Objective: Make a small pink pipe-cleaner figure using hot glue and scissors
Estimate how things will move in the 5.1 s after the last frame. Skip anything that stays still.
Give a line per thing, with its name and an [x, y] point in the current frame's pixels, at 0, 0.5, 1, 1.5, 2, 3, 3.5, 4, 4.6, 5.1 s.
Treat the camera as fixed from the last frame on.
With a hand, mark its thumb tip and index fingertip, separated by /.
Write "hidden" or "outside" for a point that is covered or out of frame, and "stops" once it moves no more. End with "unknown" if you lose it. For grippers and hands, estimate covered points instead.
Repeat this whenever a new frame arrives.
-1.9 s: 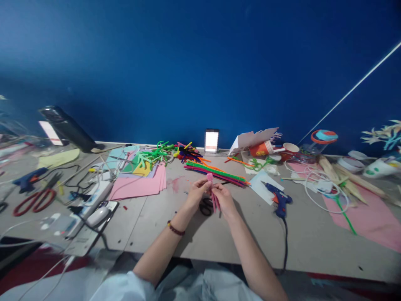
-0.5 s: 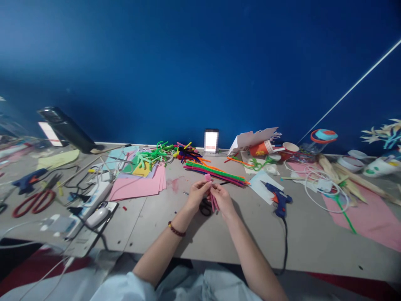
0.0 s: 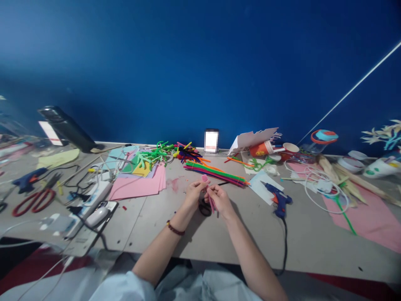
pink pipe-cleaner figure: [209, 190] [206, 183] [209, 181] [207, 183] [201, 183] [202, 184] [203, 184] [206, 185] [204, 183] [204, 183]
short red pipe cleaner: [234, 160] [234, 160] [234, 160] [234, 160] [234, 160] [234, 160] [228, 159] [223, 150] [223, 152] [203, 177]
left hand: [208, 182]/[209, 183] [209, 182]/[207, 185] [212, 183]/[215, 184] [211, 183]/[212, 185] [203, 177]/[202, 180] [205, 177]/[204, 180] stops

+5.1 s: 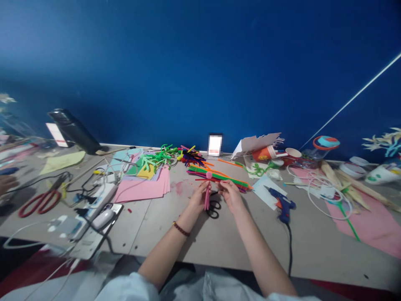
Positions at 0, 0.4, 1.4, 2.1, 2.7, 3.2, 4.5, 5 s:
right hand: [221, 183]/[224, 184] [219, 184]/[222, 186] [215, 186]/[215, 184] [220, 183]/[218, 181] [220, 182]/[218, 184] [224, 180]/[221, 181] [221, 182]/[219, 185] [225, 180]/[223, 187]

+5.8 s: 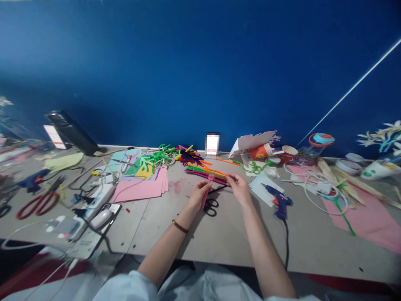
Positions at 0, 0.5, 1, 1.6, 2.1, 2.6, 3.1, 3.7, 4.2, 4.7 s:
pink pipe-cleaner figure: [207, 187] [208, 183] [192, 179] [195, 184] [198, 182] [200, 183] [203, 187] [202, 184] [205, 186] [213, 188]
long red pipe cleaner: hidden hidden hidden hidden hidden [172, 157] [206, 177] [223, 180] [235, 186] [239, 191]
left hand: [212, 183]/[209, 182] [211, 183]/[210, 184] [198, 175]/[196, 178] [191, 172]/[198, 174] [195, 171]/[200, 170] [198, 172]/[202, 172] [209, 180]/[205, 183] [203, 176]/[205, 179] [207, 178]/[207, 185] [214, 183]/[215, 189]
right hand: [227, 176]/[225, 175] [232, 170]/[229, 168] [197, 162]/[194, 162] [188, 168]/[187, 169] [184, 164]/[183, 166] [165, 126]/[165, 128] [245, 164]/[245, 167] [259, 179]/[258, 183] [222, 184]/[223, 180] [221, 184]/[221, 184]

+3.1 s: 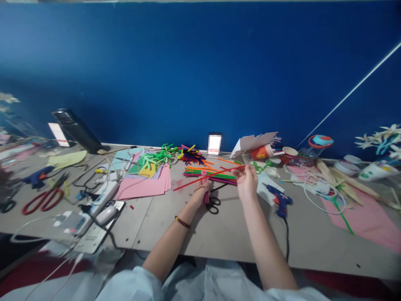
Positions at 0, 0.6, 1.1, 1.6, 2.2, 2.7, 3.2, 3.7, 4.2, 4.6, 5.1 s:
pink pipe-cleaner figure: [206, 186] [205, 183] [208, 184] [215, 186] [214, 186] [208, 182] [202, 181] [198, 179] [198, 179] [203, 179] [208, 182]
long red pipe cleaner: [209, 176] [225, 179] [237, 184] [241, 190] [242, 190] [233, 187] [222, 181] [218, 178] [218, 176] [225, 176] [228, 180]
black-handled scissors: [212, 204] [212, 204] [212, 204] [212, 204] [212, 204] [212, 204] [212, 204] [225, 211] [224, 196] [219, 193] [222, 191]
left hand: [212, 179]/[207, 181] [207, 174]/[208, 178] [210, 177]/[210, 183] [217, 182]/[218, 188] [217, 181]/[217, 187] [210, 177]/[209, 185] [204, 175]/[204, 182] [199, 172]/[199, 178] [198, 172]/[198, 177] [203, 173]/[202, 179] [208, 176]/[207, 183]
right hand: [247, 163]/[248, 166] [260, 179]/[260, 182] [225, 182]/[225, 179] [224, 182]/[224, 183] [222, 183]/[222, 183] [217, 187]/[217, 186] [212, 206]/[213, 203] [233, 215]/[229, 212] [222, 196]/[223, 204] [218, 192]/[215, 198] [220, 190]/[218, 196]

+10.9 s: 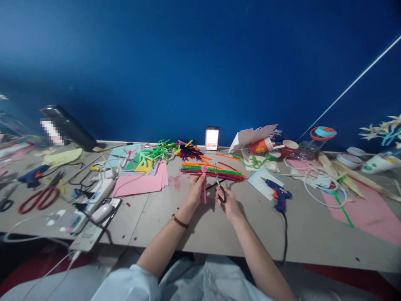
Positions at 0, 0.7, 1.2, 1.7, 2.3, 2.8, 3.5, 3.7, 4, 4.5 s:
long red pipe cleaner: [226, 176] [248, 188] [253, 184] [243, 183] [250, 163] [246, 150] hidden hidden hidden hidden
black-handled scissors: [219, 187] [223, 186] [238, 186] [241, 193] [257, 171] [273, 158] [228, 179] [219, 186] [217, 187] [216, 188]
right hand: [217, 187]/[218, 197] [222, 185]/[218, 195] [234, 192]/[239, 192] [243, 201]/[244, 196] [257, 175]/[259, 169] [260, 164]/[261, 158] [227, 180]/[229, 181] [221, 188]/[222, 189] [218, 190]/[220, 188] [216, 178]/[215, 177]

